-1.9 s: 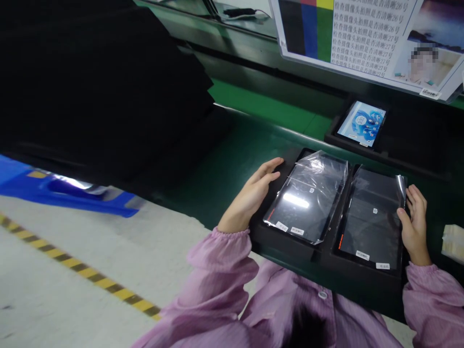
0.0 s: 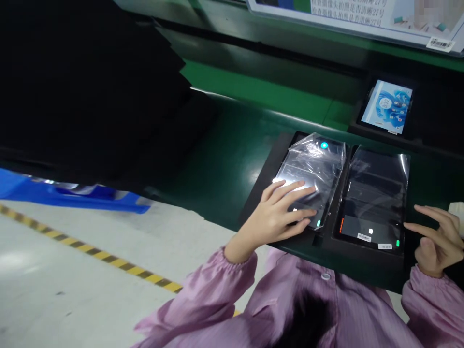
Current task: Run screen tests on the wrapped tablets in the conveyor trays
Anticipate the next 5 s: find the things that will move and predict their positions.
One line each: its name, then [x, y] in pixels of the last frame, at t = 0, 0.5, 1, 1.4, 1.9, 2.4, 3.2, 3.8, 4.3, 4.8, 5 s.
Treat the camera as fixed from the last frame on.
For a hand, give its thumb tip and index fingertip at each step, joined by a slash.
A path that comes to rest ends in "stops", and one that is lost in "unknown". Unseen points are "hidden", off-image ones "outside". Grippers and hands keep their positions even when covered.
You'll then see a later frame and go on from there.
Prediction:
left hand: [308, 215]/[313, 213] [308, 219]/[314, 205] [300, 206]/[307, 204] [294, 209]/[304, 199] [288, 211]/[301, 202] [289, 212]/[301, 203] [293, 214]/[303, 205] [293, 213]/[302, 203] [280, 192]/[293, 188] [301, 173]/[304, 175] [294, 155]/[301, 150]
right hand: [424, 234]/[405, 226] [415, 231]/[399, 227] [413, 226]/[400, 223] [405, 231]/[391, 222] [412, 229]/[399, 226] [409, 229]/[397, 227] [398, 236]/[386, 221] [407, 233]/[394, 218] [413, 218]/[403, 208] [400, 194]/[392, 198] [404, 183]/[396, 176]

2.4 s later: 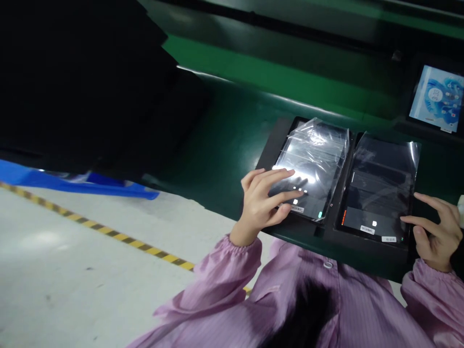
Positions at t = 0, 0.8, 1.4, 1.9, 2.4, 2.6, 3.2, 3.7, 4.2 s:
left hand: [288, 203]/[302, 194] [293, 205]/[303, 196] [292, 204]/[302, 194] [279, 182]/[292, 178] [302, 162]/[305, 164] [293, 142]/[301, 138] [279, 148]/[280, 126] [292, 178]/[277, 135] [330, 238]/[342, 239]
right hand: [416, 224]/[402, 220] [404, 230]/[390, 214] [414, 228]/[399, 211] [421, 212]/[410, 201] [408, 186]/[398, 189] [412, 175]/[404, 166] [388, 185]/[375, 173] [391, 186]/[382, 190] [418, 199]/[401, 198]

